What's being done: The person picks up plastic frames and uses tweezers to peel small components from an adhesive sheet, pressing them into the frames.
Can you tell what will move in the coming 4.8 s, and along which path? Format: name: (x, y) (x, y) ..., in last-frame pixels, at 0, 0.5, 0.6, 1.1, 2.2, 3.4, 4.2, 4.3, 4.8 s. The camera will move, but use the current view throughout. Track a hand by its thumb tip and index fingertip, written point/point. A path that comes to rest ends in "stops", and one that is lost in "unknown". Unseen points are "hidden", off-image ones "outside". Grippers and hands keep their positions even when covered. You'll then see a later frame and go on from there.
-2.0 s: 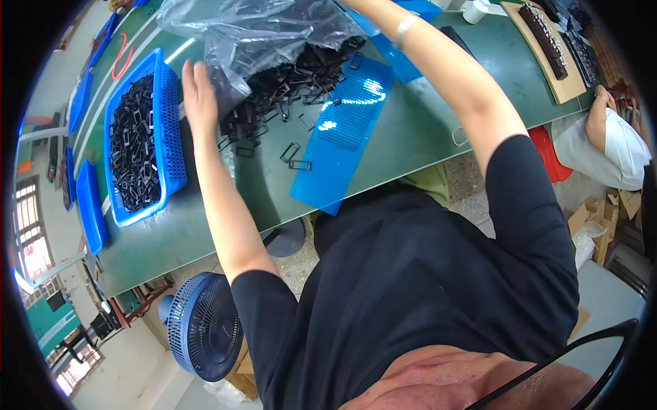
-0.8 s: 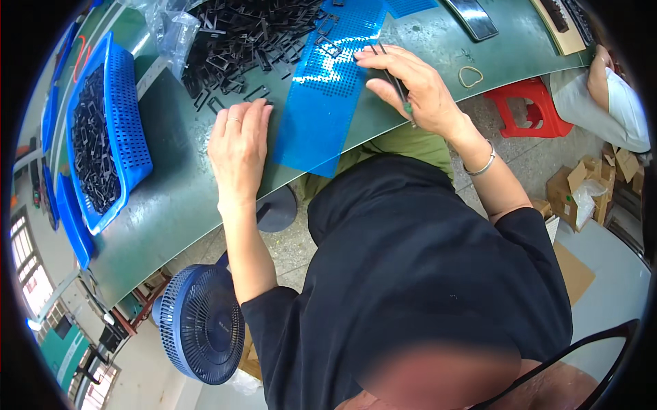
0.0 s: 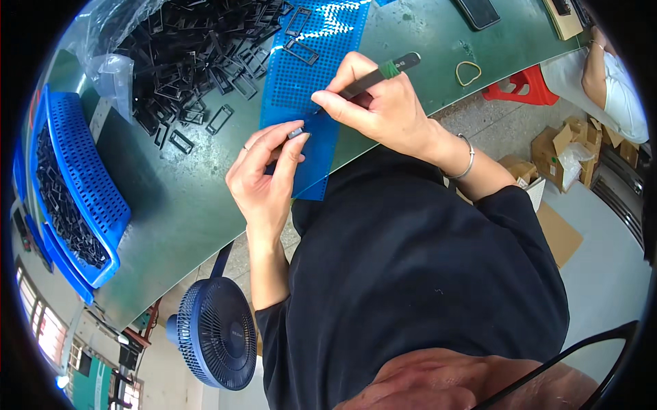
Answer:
black tweezers with green band: (370, 81) (367, 80) (373, 86) (361, 91) (374, 82) (356, 87) (352, 89) (354, 88) (364, 85)
black plastic frame: (291, 138) (289, 140) (289, 141) (290, 146) (214, 167) (260, 163) stops
black plastic frame: (219, 119) (219, 119) (219, 119) (219, 119) (219, 119) (282, 125) stops
left hand: (299, 136)/(293, 121) (299, 135)/(294, 123) (299, 136)/(293, 124) (303, 137)/(297, 127) (212, 165)/(222, 157) (285, 129)/(284, 117) stops
right hand: (322, 101)/(335, 97) (322, 105)/(341, 100) (325, 102)/(341, 101) (316, 109)/(329, 109) (337, 89)/(348, 91) (313, 109)/(332, 99) (310, 109)/(329, 99) (311, 110)/(329, 99) (315, 105)/(332, 101)

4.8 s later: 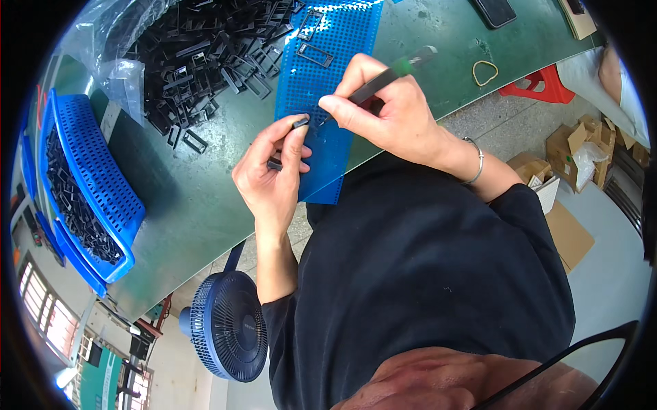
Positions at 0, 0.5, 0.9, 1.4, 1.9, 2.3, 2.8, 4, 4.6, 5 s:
black tweezers with green band: (378, 84) (372, 88) (362, 75) (361, 74) (371, 79) (400, 77) (356, 126) (367, 88) (361, 83) (363, 88)
black plastic frame: (195, 141) (195, 141) (195, 141) (195, 141) (195, 141) (176, 165) (295, 130) stops
left hand: (300, 127)/(298, 116) (297, 127)/(294, 115) (300, 131)/(295, 118) (301, 130)/(296, 118) (172, 164)/(193, 169) (181, 144)/(175, 155) (295, 137)/(288, 127) (289, 129)/(287, 118) stops
right hand: (329, 105)/(346, 101) (326, 109)/(344, 99) (317, 92)/(332, 95) (317, 94)/(330, 97) (333, 91)/(347, 92) (351, 87)/(366, 88) (317, 139)/(317, 123) (321, 108)/(340, 98) (320, 102)/(337, 98) (321, 108)/(341, 97)

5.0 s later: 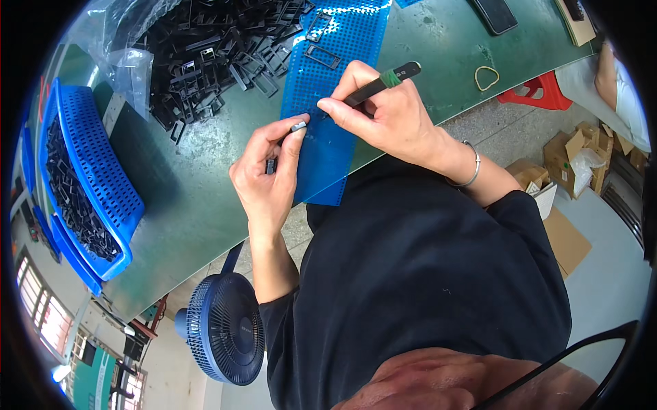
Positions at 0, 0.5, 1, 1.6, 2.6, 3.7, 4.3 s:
black tweezers with green band: (370, 90) (361, 83) (359, 83) (363, 80) (368, 90) (392, 71) (373, 75)
black plastic frame: (178, 130) (178, 130) (178, 130) (178, 130) (178, 130) (180, 130) (306, 131)
left hand: (295, 129)/(295, 120) (296, 134)/(292, 126) (298, 132)/(293, 119) (297, 132)/(292, 124) (299, 132)/(292, 124) (184, 133)/(177, 130) (310, 132)/(309, 116)
right hand: (327, 109)/(348, 99) (315, 102)/(330, 99) (311, 106)/(327, 104) (317, 99)/(329, 100) (317, 108)/(330, 109) (346, 84)/(350, 82) (331, 98)/(351, 85)

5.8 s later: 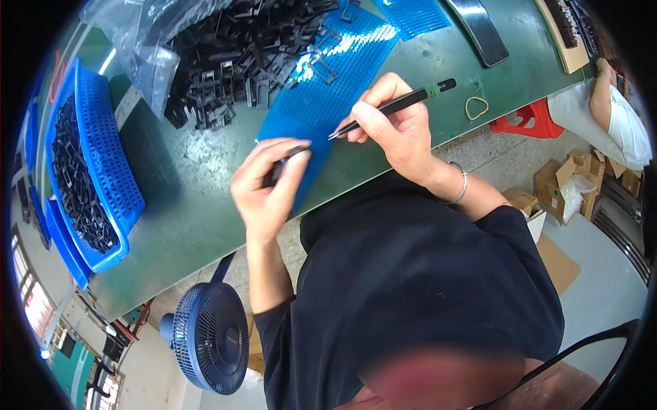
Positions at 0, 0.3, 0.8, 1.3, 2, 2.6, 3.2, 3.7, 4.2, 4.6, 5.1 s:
black tweezers with green band: (394, 106) (388, 105) (412, 104) (382, 108) (394, 96) (396, 92) (366, 112) (364, 112) (365, 112) (406, 87) (403, 89)
black plastic frame: (323, 71) (323, 71) (306, 97) (309, 136) (298, 134) (294, 135) (303, 158) (303, 158) (300, 158) hidden hidden
left hand: (296, 156)/(295, 146) (283, 99)/(289, 81) (303, 109)/(305, 82) (311, 141)/(309, 127) (300, 137)/(295, 129) (303, 140)/(300, 125) (317, 151)/(313, 136) (316, 150)/(314, 137) (316, 149)/(313, 136) (218, 125)/(236, 158) (269, 90)/(282, 70)
right hand: (351, 112)/(363, 113) (350, 112)/(359, 113) (371, 107)/(380, 106) (341, 121)/(360, 115) (356, 107)/(365, 106) (358, 97)/(367, 97) (326, 124)/(338, 123) (325, 130)/(335, 128) (325, 127)/(336, 125) (378, 84)/(380, 93) (371, 93)/(376, 95)

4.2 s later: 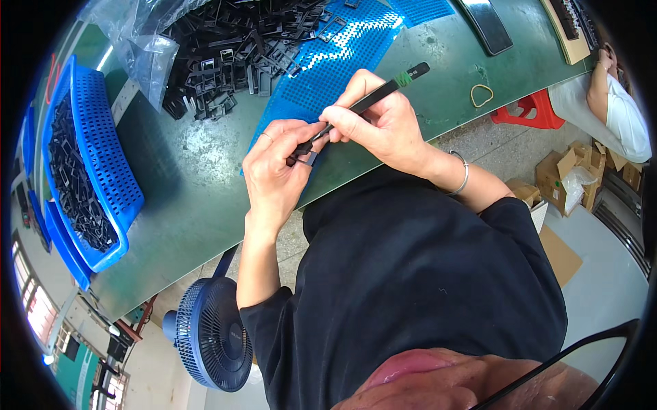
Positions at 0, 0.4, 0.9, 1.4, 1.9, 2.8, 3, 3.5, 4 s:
black tweezers with green band: (372, 99) (413, 74) (410, 76) (381, 95) (379, 94) (400, 89) (397, 91) (404, 88) (403, 76)
black plastic frame: hidden hidden (287, 62) (313, 124) (314, 128) hidden hidden hidden hidden
black plastic frame: (333, 29) (333, 29) (333, 29) (333, 29) (333, 29) (333, 29) (333, 29) (332, 29) (341, 88)
left hand: (320, 138)/(317, 125) (220, 113)/(238, 147) (271, 78)/(285, 56) (313, 130)/(311, 121) (317, 132)/(313, 123) (259, 123)/(272, 109) (315, 61)/(309, 64) (328, 42)/(309, 38) (320, 97)/(312, 87)
right hand: (331, 114)/(342, 113) (384, 71)/(386, 81) (378, 79)/(383, 82) (340, 109)/(361, 101) (342, 102)/(351, 101) (370, 86)/(373, 93) (364, 91)/(368, 97) (368, 89)/(371, 85) (355, 98)/(349, 88)

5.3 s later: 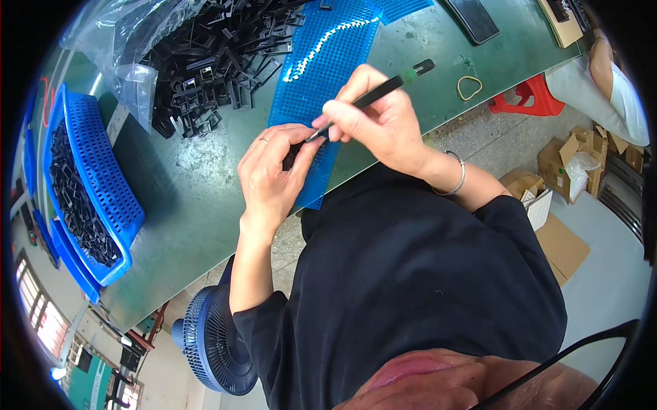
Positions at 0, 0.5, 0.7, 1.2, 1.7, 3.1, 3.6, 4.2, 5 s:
black tweezers with green band: (372, 97) (367, 100) (367, 102) (369, 105) (363, 95) (377, 95) (391, 82) (371, 98) (363, 98)
black plastic frame: hidden hidden hidden hidden hidden outside (273, 46) (285, 148) (297, 142)
left hand: (313, 139)/(305, 135) (312, 139)/(306, 134) (313, 138)/(307, 135) (313, 139)/(307, 136) (314, 137)/(308, 134) (325, 4)/(307, 2) (275, 66)/(262, 64) (289, 143)/(277, 143) (304, 139)/(295, 137)
right hand: (329, 111)/(342, 109) (323, 116)/(336, 117) (323, 118)/(334, 118) (324, 119)/(337, 120) (337, 100)/(349, 102) (339, 111)/(348, 110) (349, 96)/(357, 97) (329, 114)/(341, 111) (323, 108)/(334, 108)

